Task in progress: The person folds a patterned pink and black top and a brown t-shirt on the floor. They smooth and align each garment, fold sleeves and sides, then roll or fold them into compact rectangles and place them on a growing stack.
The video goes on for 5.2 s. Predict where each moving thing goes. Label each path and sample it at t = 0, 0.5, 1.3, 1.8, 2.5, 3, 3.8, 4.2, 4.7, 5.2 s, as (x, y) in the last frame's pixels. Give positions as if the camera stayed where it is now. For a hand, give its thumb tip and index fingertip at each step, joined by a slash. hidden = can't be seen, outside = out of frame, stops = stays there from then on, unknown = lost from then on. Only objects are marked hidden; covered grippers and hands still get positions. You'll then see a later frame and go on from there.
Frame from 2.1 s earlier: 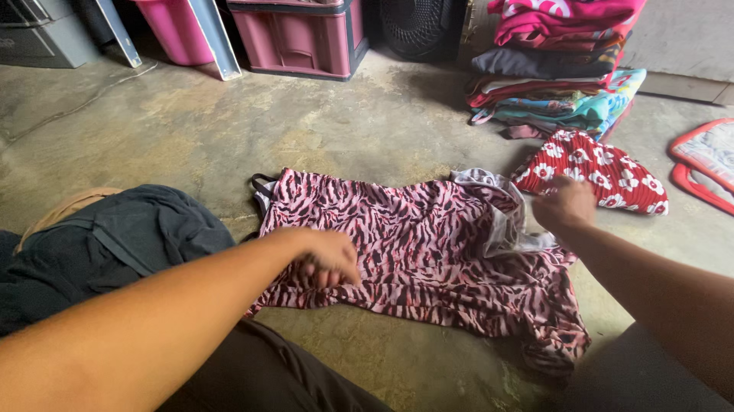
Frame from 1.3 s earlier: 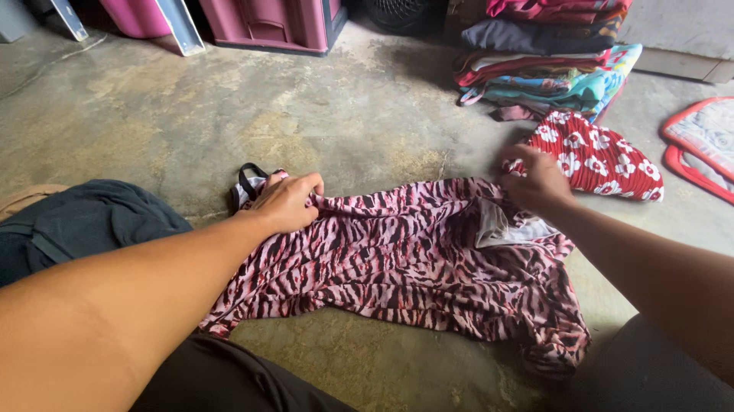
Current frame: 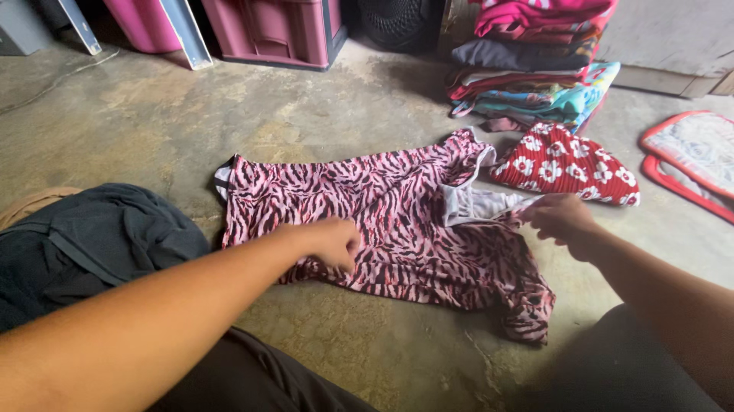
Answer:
pink and black patterned top: (384, 225) (377, 235) (380, 242) (379, 247) (384, 240) (411, 249) (416, 244) (432, 235) (390, 224) (387, 240)
left hand: (350, 273)/(345, 262) (335, 291)/(341, 281) (333, 309)/(336, 293) (333, 310)/(338, 295) (397, 194)/(406, 194) (445, 173)/(441, 167) (464, 191)/(458, 184) (499, 163)/(502, 155) (437, 276)/(443, 263) (363, 329)/(368, 307)
right hand: (521, 214)/(525, 214) (564, 249)/(566, 256) (479, 191)/(464, 202) (499, 173)/(493, 182) (498, 268)/(513, 259) (521, 256)/(513, 254) (510, 253)/(521, 256) (538, 234)/(545, 240) (557, 256)/(561, 235) (540, 318)/(531, 314)

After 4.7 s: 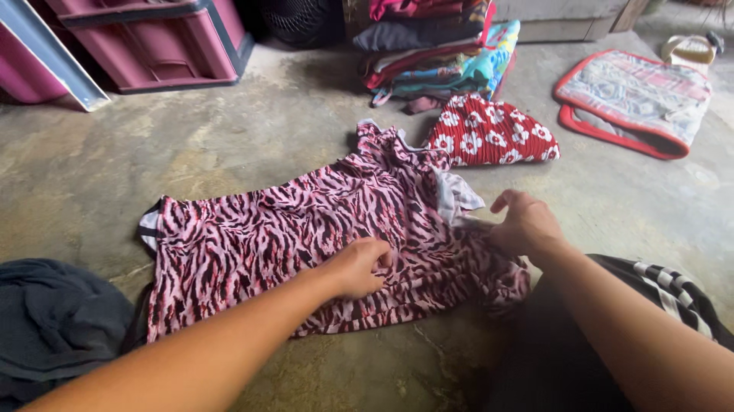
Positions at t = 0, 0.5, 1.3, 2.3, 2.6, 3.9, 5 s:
pink and black patterned top: (321, 240) (316, 259) (310, 251) (332, 269) (334, 266) (337, 269) (330, 245)
left hand: (381, 283)/(386, 267) (309, 360)/(312, 334) (226, 326)/(233, 314) (211, 336)/(213, 333) (187, 329)/(194, 321) (173, 370)/(191, 350) (184, 345)/(204, 324)
right hand: (495, 235)/(497, 212) (485, 305)/(476, 302) (500, 258)/(498, 258) (445, 312)/(454, 293) (492, 333)/(462, 309) (483, 243)/(490, 225) (523, 240)/(515, 247)

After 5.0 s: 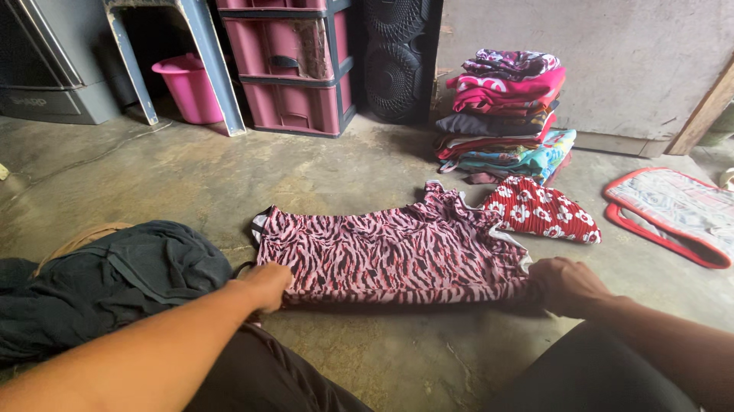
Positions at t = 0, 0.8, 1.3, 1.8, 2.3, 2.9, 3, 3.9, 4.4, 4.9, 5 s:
pink and black patterned top: (390, 254) (389, 266) (387, 268) (386, 263) (395, 271) (392, 266) (392, 263) (389, 278) (407, 281) stops
left hand: (268, 302)/(283, 292) (222, 281)/(237, 273) (245, 265)/(247, 265) (274, 274)/(286, 253) (315, 239)/(325, 234) (303, 234)/(311, 229) (298, 234)/(304, 229) (257, 292)/(271, 282) (286, 259)/(291, 250) (267, 262)/(239, 252) (279, 268)/(240, 252)
right hand: (546, 286)/(539, 291) (546, 269)/(532, 273) (528, 266)/(521, 255) (486, 268)/(474, 256) (457, 224)/(444, 222) (460, 218)/(459, 209) (462, 212)/(467, 206) (507, 267)/(496, 264) (461, 276)/(448, 265) (444, 276)/(430, 263) (424, 284)/(411, 275)

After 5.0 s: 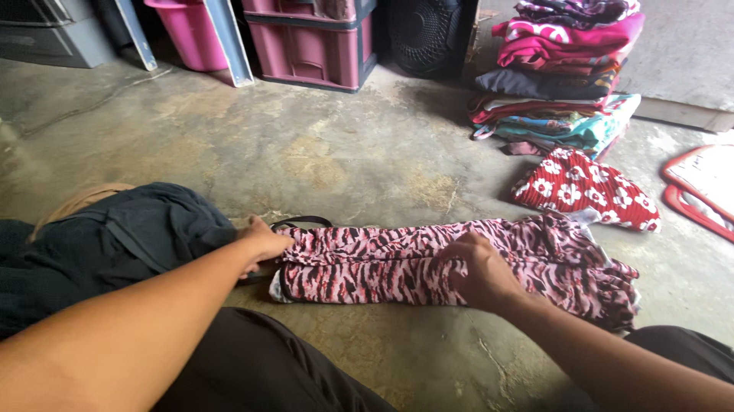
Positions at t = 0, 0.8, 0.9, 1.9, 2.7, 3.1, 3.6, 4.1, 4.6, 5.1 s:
pink and black patterned top: (434, 263) (474, 255) (476, 259) (432, 253) (419, 254) (418, 253) (431, 255) (427, 255) (418, 253) (397, 251)
left hand: (293, 242)/(250, 221) (320, 222)/(306, 214) (332, 220)/(318, 211) (480, 296)/(474, 241) (466, 264)/(459, 240) (469, 262)/(461, 235) (494, 293)/(475, 240) (529, 306)/(491, 237) (533, 301)/(490, 220) (447, 258)/(442, 250)
right hand: (460, 273)/(444, 260) (421, 275)/(411, 254) (403, 276)/(399, 246) (548, 233)/(561, 251) (534, 237)/(535, 215) (546, 214)/(543, 210) (556, 250)/(557, 263) (531, 231)/(532, 229) (515, 226)/(511, 229) (523, 256)/(510, 229)

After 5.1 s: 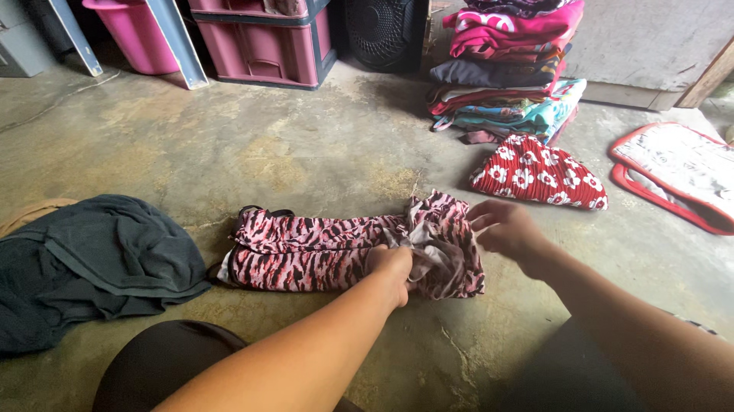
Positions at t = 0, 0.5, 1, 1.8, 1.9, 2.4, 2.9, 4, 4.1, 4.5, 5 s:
pink and black patterned top: (358, 252) (353, 250) (356, 251) (353, 252) (352, 253) (376, 258) (363, 258) (345, 254) (349, 254) (352, 260) (360, 267)
left hand: (407, 254)/(403, 246) (412, 255)/(416, 248) (428, 293)/(431, 241) (430, 296)/(413, 234) (431, 297)/(412, 238) (471, 302)/(449, 257) (405, 254)/(404, 245) (307, 241)/(311, 254) (310, 242)/(298, 256) (310, 205)/(290, 200) (314, 224)/(306, 227)
right hand: (475, 246)/(463, 221) (453, 265)/(439, 241) (447, 236)/(437, 218) (454, 244)/(441, 230) (460, 234)/(461, 222) (441, 225)/(443, 223) (399, 221)/(406, 212) (388, 244)/(396, 239) (395, 245)/(404, 238) (404, 250)/(422, 237) (424, 252)/(434, 231)

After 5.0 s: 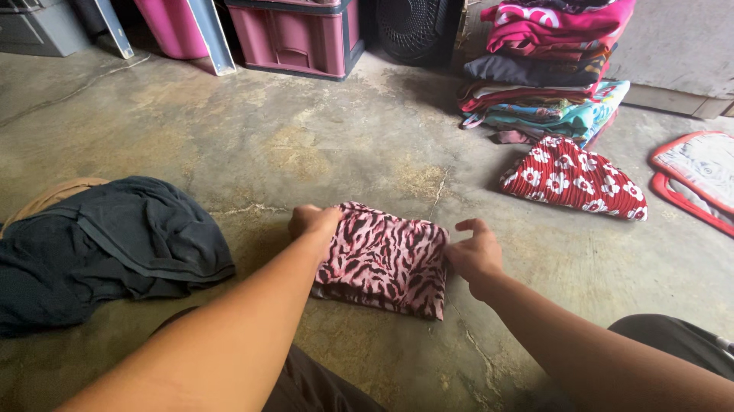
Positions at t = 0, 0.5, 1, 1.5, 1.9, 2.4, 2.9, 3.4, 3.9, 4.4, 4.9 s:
pink and black patterned top: (382, 261) (375, 250) (376, 249) (393, 260) (453, 194) (583, 120) (576, 145) (579, 148) (576, 148) (579, 157) (579, 157)
left hand: (337, 215)/(329, 217) (339, 192)/(324, 188) (346, 221)/(320, 223) (381, 233)/(371, 243) (415, 188)/(427, 194) (546, 116)/(542, 120) (500, 156)/(496, 156) (494, 163)/(492, 166) (513, 127)/(508, 147) (497, 142)/(496, 149) (311, 170)/(292, 174)
right hand: (448, 250)/(460, 230) (417, 284)/(409, 266) (408, 299)/(411, 303) (432, 256)/(436, 263) (517, 210)/(515, 183) (646, 127)/(641, 112) (560, 176)/(550, 170) (513, 189)/(506, 176) (500, 188)/(507, 163) (486, 173)/(488, 157) (335, 209)/(326, 170)

